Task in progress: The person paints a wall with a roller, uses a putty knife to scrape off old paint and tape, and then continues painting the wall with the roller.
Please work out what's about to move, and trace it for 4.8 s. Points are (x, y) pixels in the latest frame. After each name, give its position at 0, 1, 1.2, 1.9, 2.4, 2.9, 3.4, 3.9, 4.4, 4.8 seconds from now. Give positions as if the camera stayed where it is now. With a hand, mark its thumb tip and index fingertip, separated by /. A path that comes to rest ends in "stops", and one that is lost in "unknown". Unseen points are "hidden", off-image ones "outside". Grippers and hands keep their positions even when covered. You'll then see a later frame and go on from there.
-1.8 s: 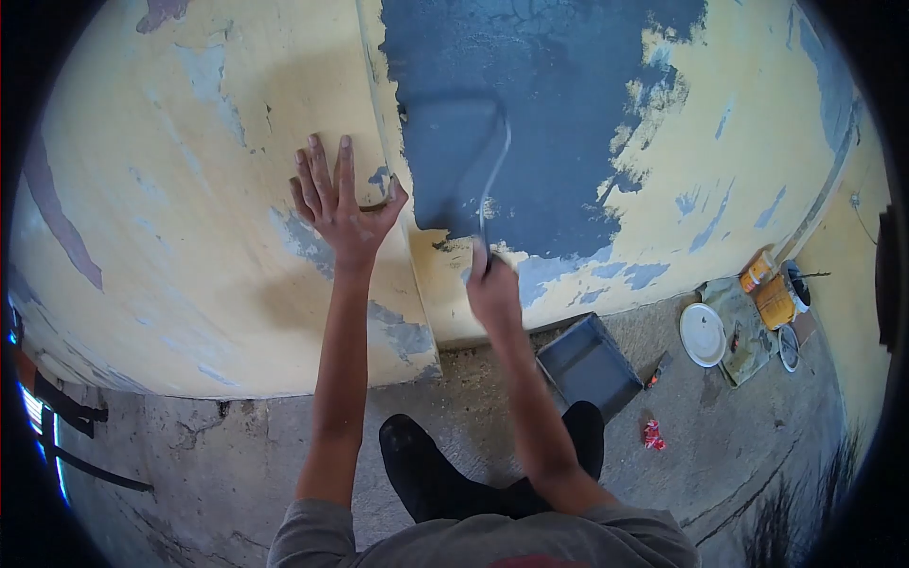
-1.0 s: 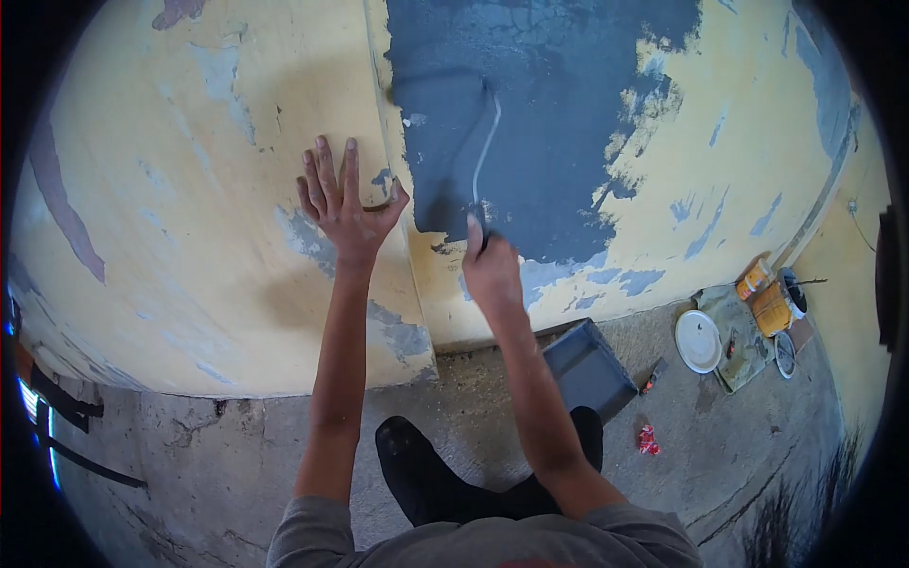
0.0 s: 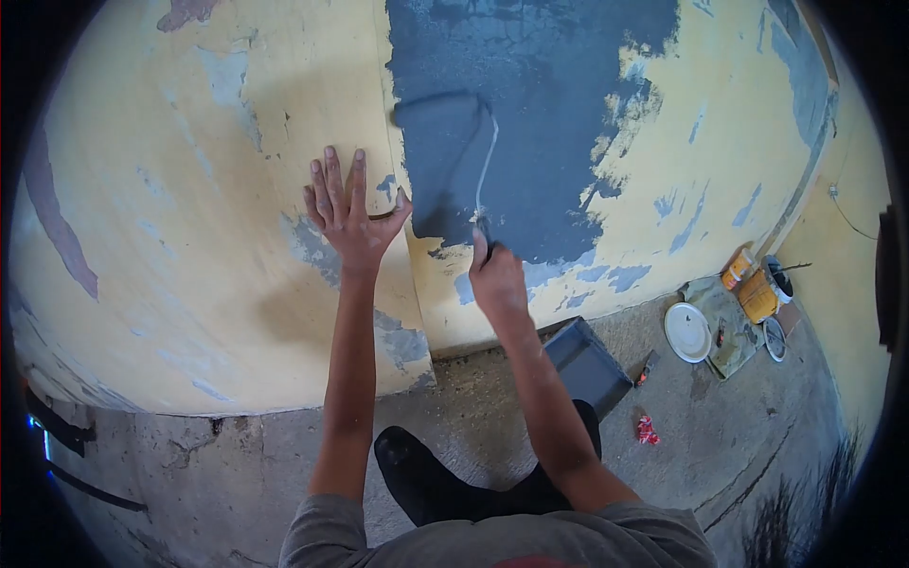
small paint roller with wire frame and dark handle: (438, 109) (445, 258) (453, 171) (489, 153) (498, 151) (473, 247) (470, 272) (478, 255) (488, 167) (477, 218)
right hand: (477, 240)/(485, 266) (466, 343)/(468, 352) (471, 289)/(469, 301) (492, 268)/(485, 291) (512, 271)/(502, 297) (495, 334)/(497, 355) (491, 349)/(488, 369) (498, 338)/(493, 349) (510, 278)/(503, 298) (498, 310)/(492, 326)

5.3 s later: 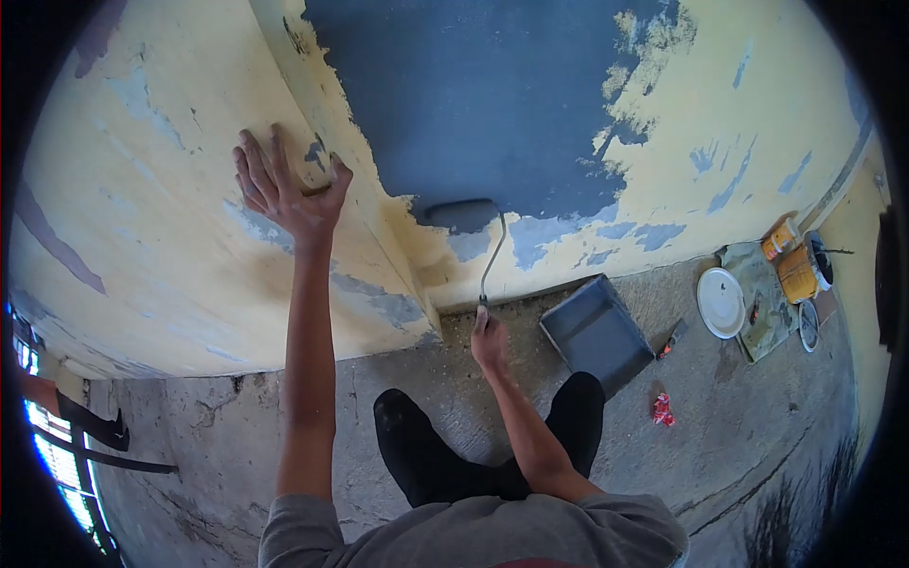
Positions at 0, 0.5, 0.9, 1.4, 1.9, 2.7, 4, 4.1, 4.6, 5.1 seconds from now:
small paint roller with wire frame and dark handle: (462, 214) (460, 226) (458, 114) (447, 145) (484, 333) (639, 336) (612, 376) (617, 381) (595, 280) (501, 129)
right hand: (483, 304)/(481, 321) (478, 313)/(476, 330) (487, 242)/(481, 257) (487, 264)/(484, 274) (491, 389)/(494, 408) (633, 386)/(633, 397) (641, 415)/(647, 417) (648, 422)/(655, 425) (600, 378)/(598, 378) (526, 264)/(521, 288)

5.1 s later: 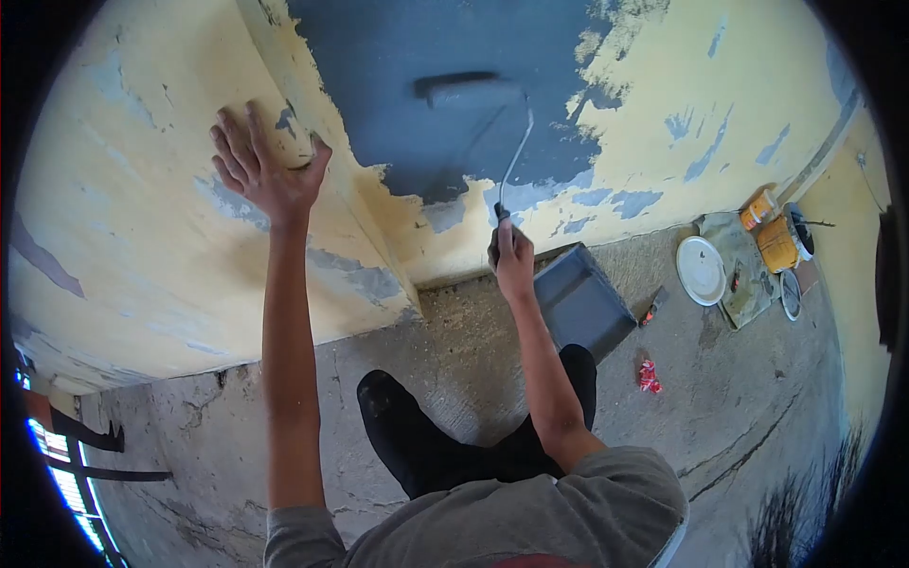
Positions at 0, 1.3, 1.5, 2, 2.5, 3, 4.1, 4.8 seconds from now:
small paint roller with wire frame and dark handle: (473, 94) (466, 215) (467, 184) (462, 254) (441, 216) (451, 201) (485, 188) (536, 180)
right hand: (502, 227)/(499, 252) (484, 288)/(481, 302) (484, 266)/(481, 280) (456, 329)/(453, 350) (419, 301)/(404, 318) (423, 287)/(404, 311) (441, 272)/(423, 295) (476, 248)/(452, 266)

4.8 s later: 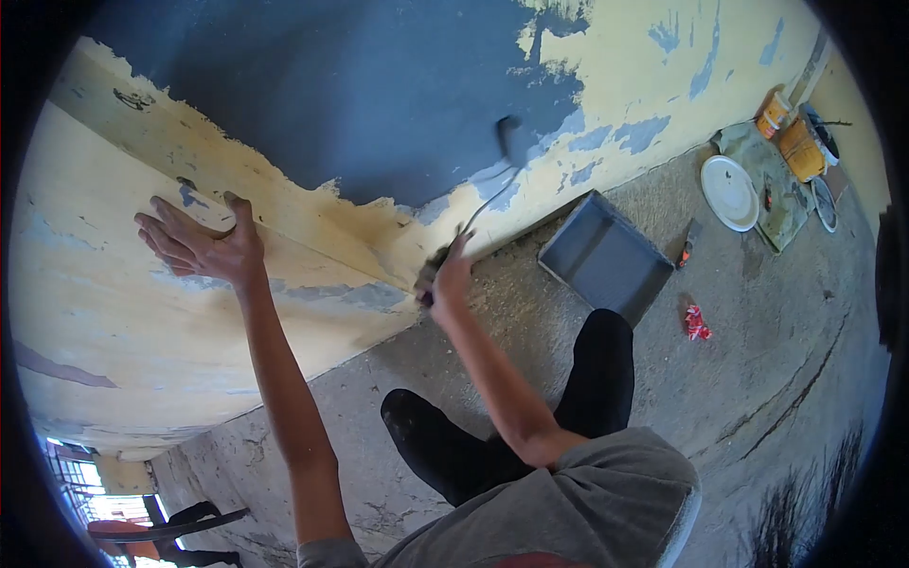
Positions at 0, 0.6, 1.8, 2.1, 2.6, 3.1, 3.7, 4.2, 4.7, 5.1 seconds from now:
small paint roller with wire frame and dark handle: (511, 142) (429, 188) (498, 146) (513, 139) (593, 27) (505, 146) (493, 216) (462, 18) (474, 85) (488, 97)
right hand: (463, 239)/(440, 267) (422, 289)/(410, 316) (466, 241)/(442, 269) (509, 223)/(490, 253) (610, 163)/(594, 196) (544, 231)/(547, 254) (529, 298)/(535, 321) (515, 165)/(517, 205) (513, 213)/(521, 230) (545, 226)/(555, 226)

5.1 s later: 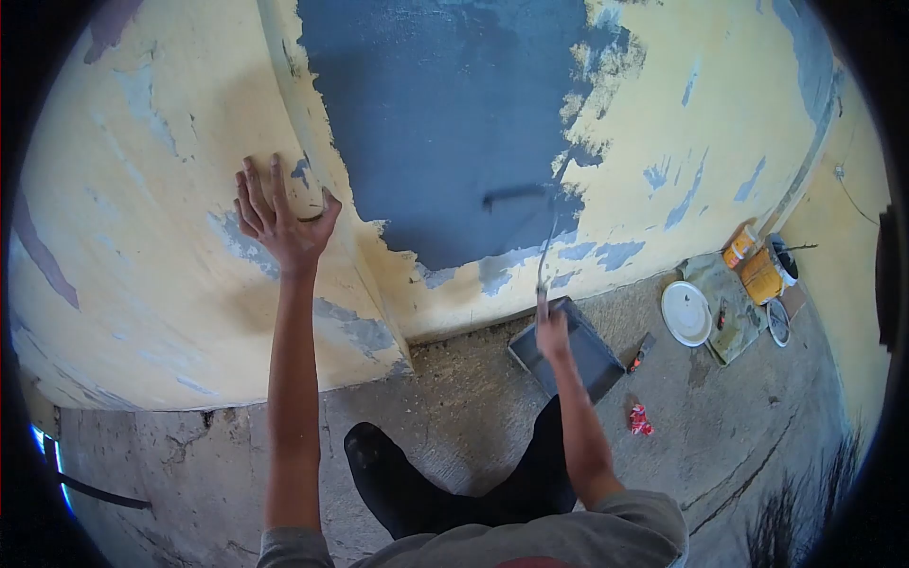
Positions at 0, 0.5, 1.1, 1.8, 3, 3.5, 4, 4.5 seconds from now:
small paint roller with wire frame and dark handle: (517, 199) (502, 124) (483, 48) outside (485, 98) (541, 49) (593, 12) outside
right hand: (535, 305)/(539, 310) (525, 260)/(518, 276) (508, 184)/(507, 203) (514, 143)/(515, 177) (516, 213)/(519, 241) (624, 22)/(611, 72) (617, 133)/(611, 151) (630, 99)/(625, 127)

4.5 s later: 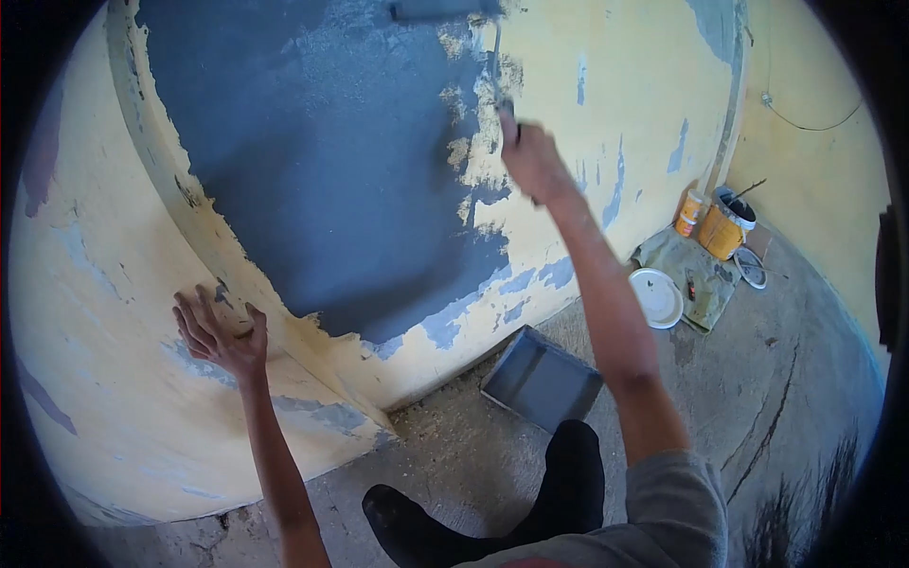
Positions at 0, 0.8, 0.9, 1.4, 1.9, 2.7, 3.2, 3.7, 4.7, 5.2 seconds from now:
small paint roller with wire frame and dark handle: (443, 10) (446, 134) (445, 33) (438, 76) (414, 18) (307, 41) (380, 3) (598, 380) (538, 383) (579, 404)
left hand: (244, 304)/(197, 288) (242, 303)/(197, 287) (244, 303)/(197, 287) (244, 303)/(195, 288) (241, 303)/(194, 287) (242, 310)/(195, 293) (240, 314)/(194, 296) (243, 297)/(197, 285) (244, 303)/(188, 297) (237, 310)/(183, 305)
right hand: (503, 129)/(510, 157) (497, 239)/(500, 248) (501, 151)/(509, 169) (509, 182)/(518, 213) (500, 113)/(523, 153) (477, 157)/(484, 182) (546, 165)/(541, 193) (613, 434)/(615, 436) (592, 398)/(596, 398) (624, 406)/(634, 406)

